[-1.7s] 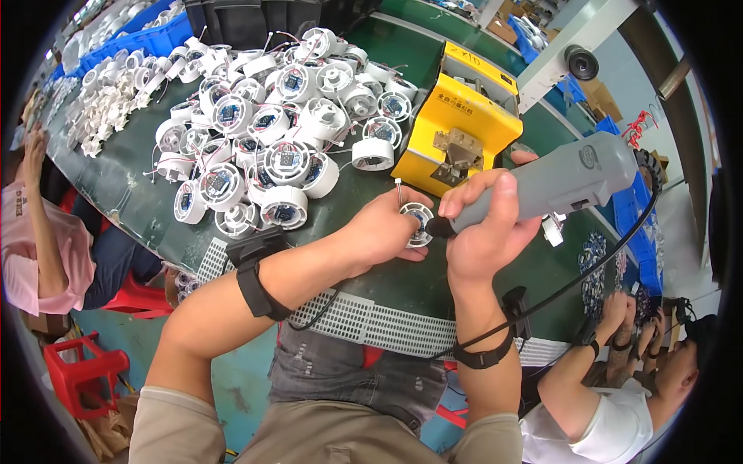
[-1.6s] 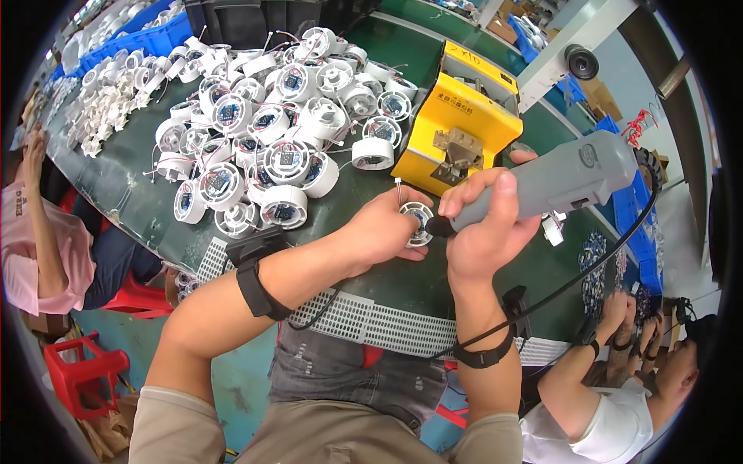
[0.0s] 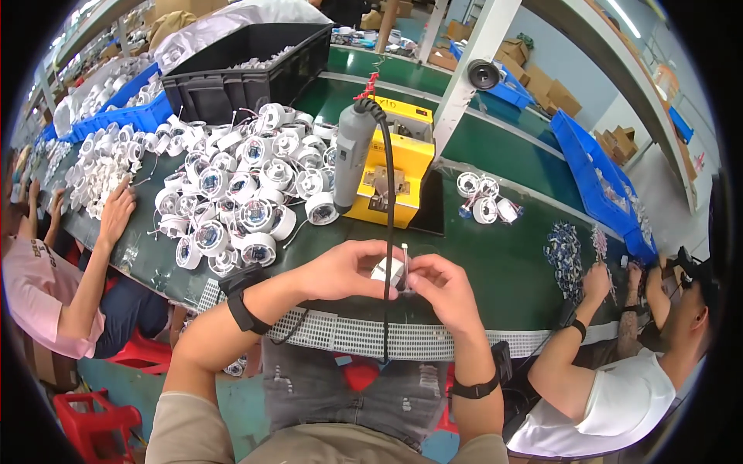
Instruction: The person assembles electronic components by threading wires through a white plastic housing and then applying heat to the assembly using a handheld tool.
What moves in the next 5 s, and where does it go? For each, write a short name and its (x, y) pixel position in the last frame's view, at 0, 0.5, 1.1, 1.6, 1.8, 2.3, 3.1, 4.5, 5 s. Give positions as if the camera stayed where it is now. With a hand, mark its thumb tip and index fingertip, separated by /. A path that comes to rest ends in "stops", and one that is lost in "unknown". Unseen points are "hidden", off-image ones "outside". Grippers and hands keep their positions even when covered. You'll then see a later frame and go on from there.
gray corded electric screwdriver: (352, 157) (352, 157) (352, 157) (352, 157) (352, 157) (352, 157) (457, 142) (433, 181) (422, 187)
round white wired housing: (389, 274) (385, 277) (385, 275) (392, 267) (391, 268) (400, 269) (383, 259) (378, 252) (378, 253)
left hand: (388, 296)/(406, 258) (388, 254)/(403, 258) (383, 248)/(403, 256) (386, 250)/(407, 245) (389, 256)/(411, 245) (403, 276)/(412, 235) (379, 252)/(386, 245) (375, 245)/(382, 241) (376, 246)/(383, 239)
right hand: (410, 276)/(404, 265) (409, 282)/(409, 282) (396, 280)/(404, 279) (412, 275)/(409, 260) (406, 275)/(405, 259) (407, 267)/(416, 250) (427, 139)/(450, 116) (413, 191)/(432, 161) (392, 207)/(410, 178)

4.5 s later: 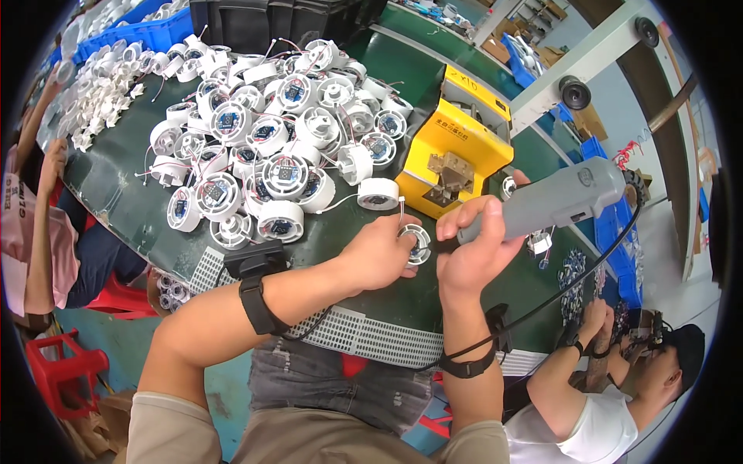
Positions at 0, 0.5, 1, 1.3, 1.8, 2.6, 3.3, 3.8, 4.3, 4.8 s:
gray corded electric screwdriver: (537, 205) (531, 211) (482, 153) (482, 153) (482, 153) (482, 153) (482, 153) (482, 153) (482, 153) (561, 159)
round white wired housing: hidden hidden (529, 224) (513, 232) (438, 281) (428, 274) (437, 280) (441, 278) (430, 269) (406, 237)
left hand: (415, 236)/(418, 231) (416, 238)/(420, 229) (345, 151)/(323, 98) (386, 194)/(371, 184) (440, 271)/(456, 261) (428, 243)/(445, 257) (436, 251)/(453, 258) (441, 256)/(457, 256) (432, 265)/(440, 244) (408, 231)/(407, 220)
right hand: (495, 199)/(516, 169) (468, 211)/(488, 180) (515, 221)/(538, 210) (494, 246)/(521, 219) (453, 284)/(450, 263) (434, 291)/(435, 294) (450, 283)/(451, 267) (436, 285)/(446, 275) (457, 239)/(475, 220) (533, 146)/(552, 124)

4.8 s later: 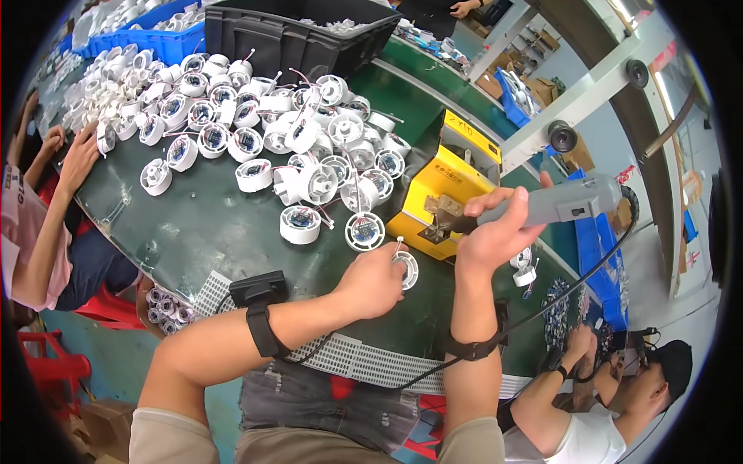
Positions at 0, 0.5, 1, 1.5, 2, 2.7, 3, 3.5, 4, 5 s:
gray corded electric screwdriver: (546, 205) (537, 200) (524, 249) (517, 244) (477, 202) stops
round white wired housing: (525, 276) (525, 276) (525, 276) (525, 276) (527, 273) (442, 290) (430, 303) (421, 305) (408, 294) (416, 292)
left hand: (403, 265)/(401, 253) (401, 264)/(400, 254) (400, 261)/(402, 255) (399, 259)/(404, 250) (338, 189)/(320, 122) (425, 325)/(443, 265) (427, 336)/(453, 291) (430, 316)/(447, 295) (424, 269)/(434, 282) (424, 277)/(435, 276)
right hand: (521, 191)/(540, 169) (509, 183)/(521, 171) (487, 233)/(503, 208) (463, 232)/(474, 214) (527, 258)/(543, 261) (459, 299)/(468, 283) (464, 313)/(454, 304) (456, 314)/(455, 296) (433, 316)/(433, 315) (433, 313)/(438, 305)

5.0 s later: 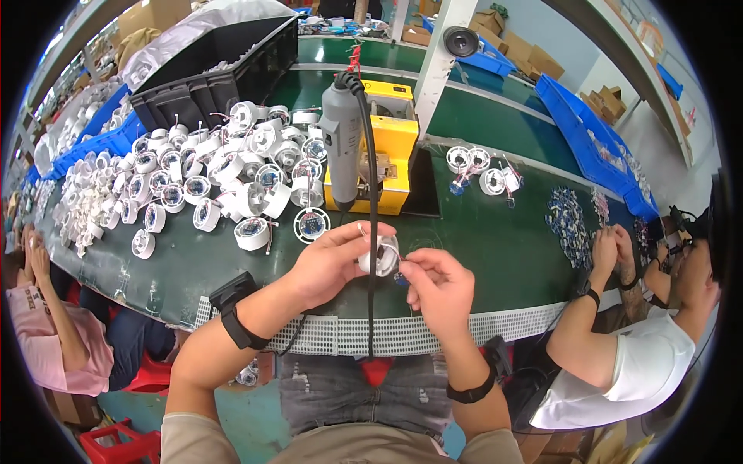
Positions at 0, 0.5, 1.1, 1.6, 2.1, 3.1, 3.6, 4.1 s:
gray corded electric screwdriver: (341, 145) (341, 145) (341, 145) (430, 112) (425, 104) (431, 181) (425, 129) (425, 129)
round white wired housing: (380, 255) (390, 263) (393, 265) (375, 252) (376, 250) (373, 246) hidden hidden
round white wired housing: (493, 182) (493, 182) (493, 182) (493, 182) (493, 182) (500, 180) (503, 179) (462, 223)
left hand: (372, 237)/(392, 232) (384, 251)/(410, 235) (395, 262)/(400, 240) (374, 246)/(374, 240) (372, 245)/(376, 238) (372, 239)/(376, 232) (298, 199)/(275, 152) (373, 269)/(376, 256)
right hand: (403, 270)/(406, 260) (395, 269)/(402, 258) (399, 243)/(417, 210) (415, 112)/(434, 86) (399, 109)/(407, 95) (387, 196)/(394, 169) (488, 179)/(509, 169) (447, 241)/(473, 213)

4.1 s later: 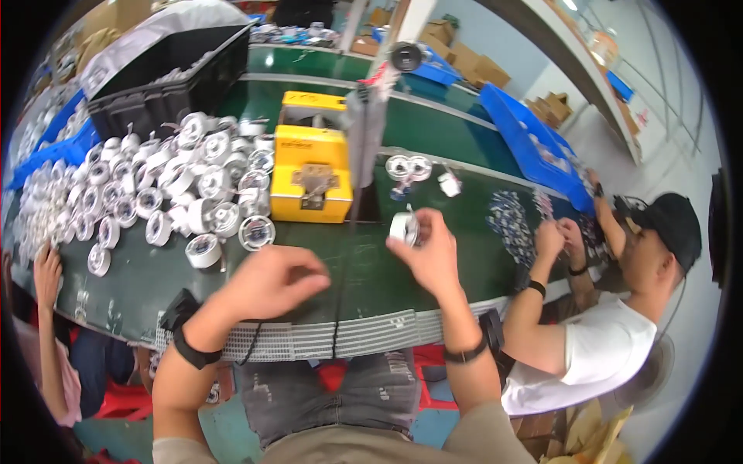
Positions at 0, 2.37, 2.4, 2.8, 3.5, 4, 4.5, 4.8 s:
gray corded electric screwdriver: (366, 133) (366, 133) (366, 133) (398, 133) (368, 119) (362, 125) (351, 189) (342, 191)
round white wired housing: (404, 229) (333, 268) (335, 267) (322, 266) (315, 262) (312, 258) stops
left hand: (321, 276)/(323, 263) (336, 268)/(348, 231) (341, 272)/(348, 238) (327, 262)/(331, 250) (321, 258)/(321, 253) stops
right hand: (391, 246)/(415, 218) (343, 266)/(352, 250) (345, 266)/(352, 250) (366, 164)/(409, 130) (340, 124)/(368, 100) (337, 136)/(363, 109) (336, 199)/(361, 161) (332, 202)/(353, 166)

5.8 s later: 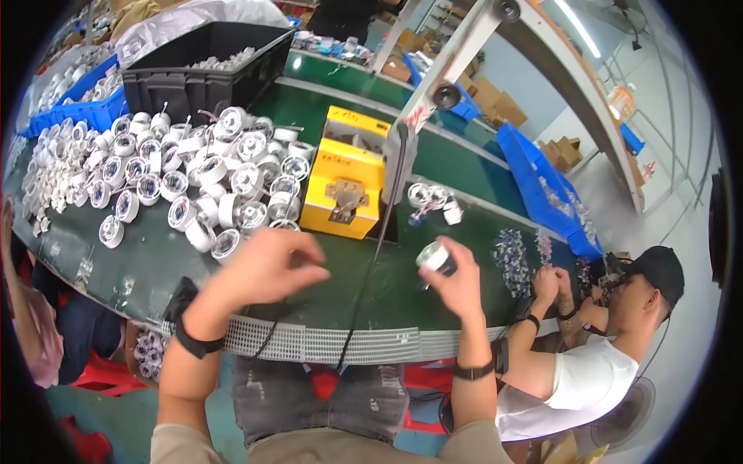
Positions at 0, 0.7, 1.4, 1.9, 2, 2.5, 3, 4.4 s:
gray corded electric screwdriver: (397, 168) (397, 168) (397, 168) (397, 168) (397, 168) (397, 168) (397, 168) (436, 166)
round white wired housing: (437, 260) (356, 284) (355, 288) (355, 298) (355, 301) (354, 295) (351, 288) (337, 267)
left hand: (313, 281)/(318, 234) (351, 302)/(366, 269) (353, 320)/(369, 270) (355, 283)/(368, 277) (356, 290)/(371, 282) (355, 296)/(373, 274) (346, 272)/(367, 271) (338, 260)/(341, 255)
right hand: (428, 273)/(443, 243) (391, 291)/(377, 294) (374, 302)/(371, 314) (372, 298)/(367, 310) (371, 297)/(366, 307) (364, 302)/(363, 295) (370, 302)/(366, 291) (389, 167)/(411, 142)

